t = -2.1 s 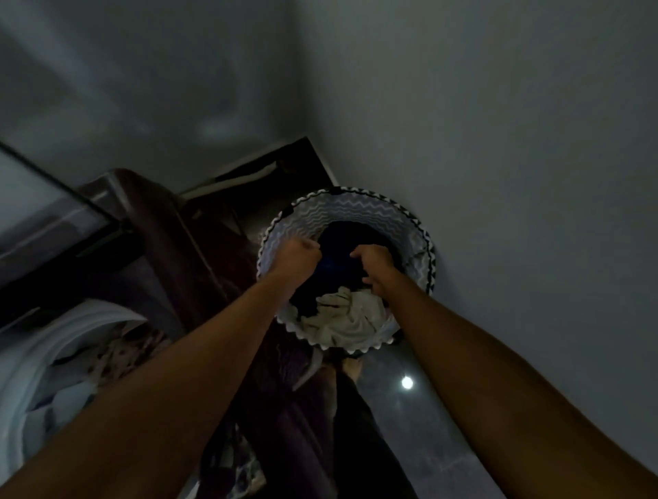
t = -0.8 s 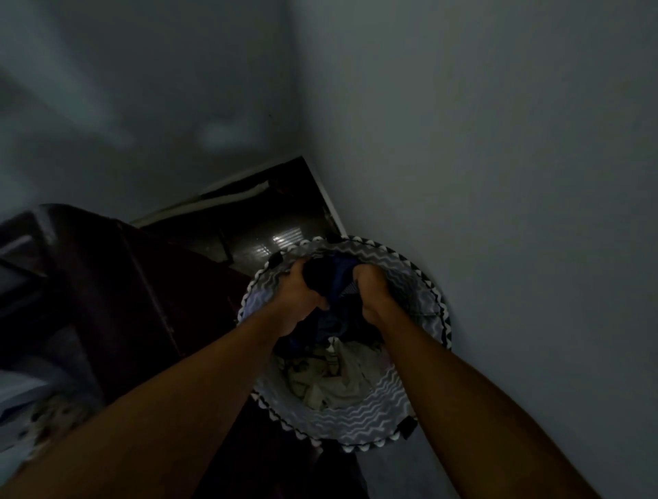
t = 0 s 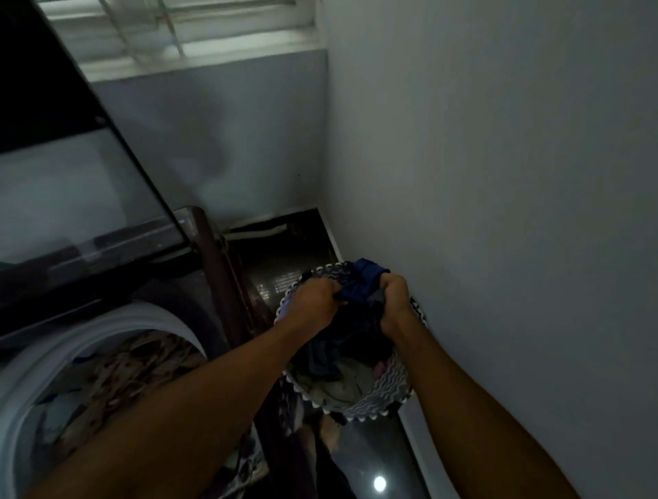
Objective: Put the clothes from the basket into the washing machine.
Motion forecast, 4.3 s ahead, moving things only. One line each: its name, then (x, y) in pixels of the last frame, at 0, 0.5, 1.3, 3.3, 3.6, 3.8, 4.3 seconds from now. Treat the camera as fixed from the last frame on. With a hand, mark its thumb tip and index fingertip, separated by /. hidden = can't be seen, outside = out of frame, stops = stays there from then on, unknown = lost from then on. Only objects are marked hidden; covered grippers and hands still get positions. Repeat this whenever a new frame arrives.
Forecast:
dark blue garment: (358, 298) (333, 312) (337, 258) (239, 332) (210, 324) (169, 326) (190, 324)
left hand: (341, 299)/(342, 300) (318, 275)/(333, 271) (317, 255)/(322, 268) (152, 367)/(154, 342) (170, 353)/(127, 267) (108, 337)/(89, 295) (121, 364)/(114, 340)
right hand: (371, 282)/(362, 285) (334, 304)/(340, 296) (342, 216)/(343, 221) (277, 294)/(278, 295) (161, 250)/(148, 261) (109, 287)/(101, 299) (270, 339)/(265, 319)

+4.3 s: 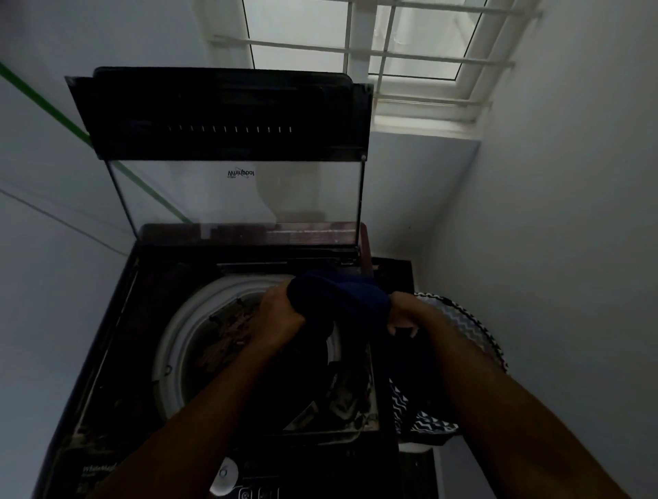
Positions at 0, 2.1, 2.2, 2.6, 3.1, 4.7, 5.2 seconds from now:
dark blue garment: (344, 300) (308, 293) (304, 293) (264, 321) (243, 325) hidden hidden
right hand: (396, 335)/(389, 322) (249, 292)/(246, 274) (250, 298)/(243, 279) (308, 359)/(304, 304) (259, 320)/(260, 318) unknown

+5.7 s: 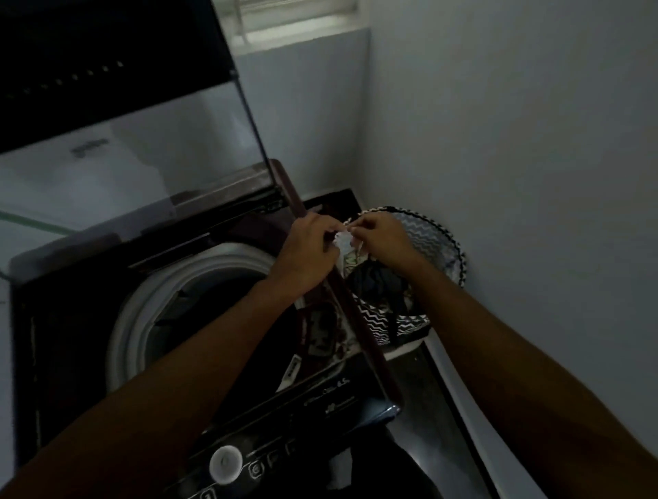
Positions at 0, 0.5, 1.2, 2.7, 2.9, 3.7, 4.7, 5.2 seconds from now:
dark grey striped garment: (378, 283) (378, 283) (388, 279) (361, 201) (335, 218) (241, 265) (206, 312) (179, 319)
left hand: (328, 248)/(343, 233) (379, 264)/(377, 256) (379, 271)/(373, 254) (352, 183)/(345, 184) (319, 202)/(312, 189) (224, 290)/(190, 221) (204, 327)/(171, 287) (198, 330)/(178, 302)
right hand: (354, 230)/(351, 236) (404, 263)/(403, 267) (383, 273)/(381, 275) unknown

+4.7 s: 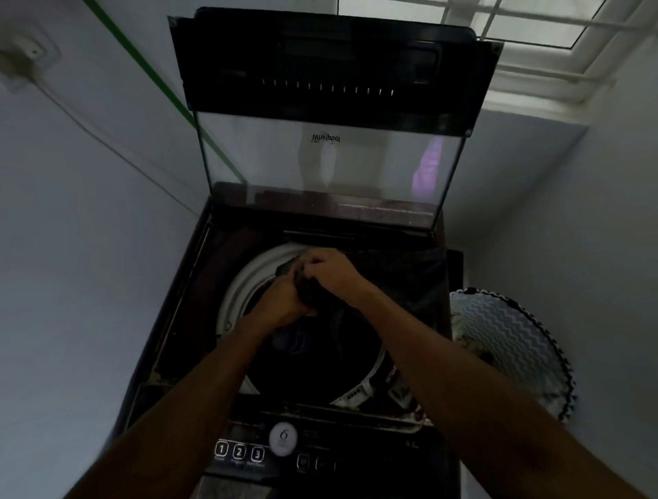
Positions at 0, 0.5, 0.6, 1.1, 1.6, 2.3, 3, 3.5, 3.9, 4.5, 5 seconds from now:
dark grey striped garment: (324, 303) (297, 294) (306, 293) hidden hidden hidden hidden hidden hidden hidden hidden
cream patterned cloth: (468, 337) (468, 337) (468, 337) (468, 337) (468, 337) (468, 337) (459, 377) (470, 380) (532, 374) (514, 319) (455, 306)
left hand: (316, 314)/(306, 266) (309, 312)/(303, 280) (316, 313)/(313, 278) (319, 291)/(325, 280) (371, 275)/(378, 265) (499, 317)/(493, 323) (469, 358)/(458, 357) (475, 368)/(474, 341) (528, 368)/(516, 329) (513, 291)/(504, 274) (442, 264)/(436, 250)
right hand: (305, 274)/(306, 280) (330, 286)/(326, 283) (326, 288)/(325, 281) (341, 281)/(336, 287) (393, 269)/(386, 266) (506, 357)/(500, 362) (449, 387)/(453, 381) (477, 344)/(473, 350) (542, 326)/(541, 325) (533, 264)/(522, 263) (488, 321)/(475, 268)

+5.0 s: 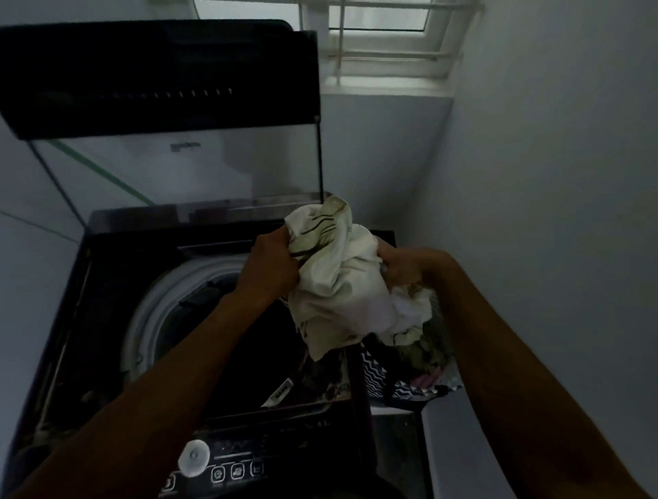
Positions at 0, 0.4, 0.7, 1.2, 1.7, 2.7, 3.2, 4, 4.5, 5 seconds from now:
cream patterned cloth: (344, 283) (278, 290) (262, 299) (288, 309) (298, 318) (286, 278) (269, 301) (244, 314) (231, 337) (224, 336)
left hand: (312, 247)/(308, 234) (238, 247)/(230, 236) (217, 266)/(202, 249) (251, 327)/(234, 287) (327, 296)/(311, 248) (252, 292)/(231, 244) (227, 322)/(216, 294) (217, 342)/(216, 339) (204, 326)/(201, 317) (229, 346)/(214, 327)
right hand: (375, 290)/(361, 243) (296, 269)/(297, 262) (266, 277)/(260, 270) (243, 312)/(251, 298) (317, 279)/(332, 231) (234, 285)/(236, 254) (292, 263)/(295, 252) (236, 305)/(251, 288) (218, 313)/(230, 291) (223, 326)/(233, 315)

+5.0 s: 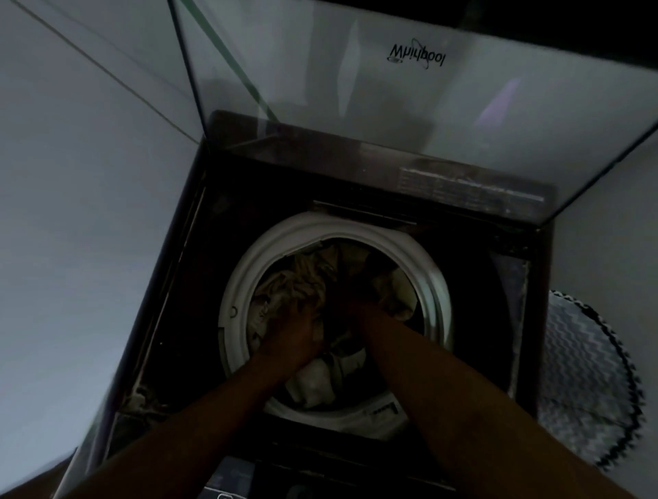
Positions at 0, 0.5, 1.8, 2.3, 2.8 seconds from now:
cream patterned cloth: (327, 314) (332, 315) (326, 325) (356, 323) (356, 323)
left hand: (334, 335)/(317, 298) (330, 305)/(311, 276) (327, 288)/(322, 296) (394, 285)/(404, 273) (591, 377)/(610, 381)
right hand: (327, 301)/(336, 285) (338, 301)/(362, 286) (346, 305)/(349, 293) (415, 270)/(418, 272) (585, 361)/(576, 354)

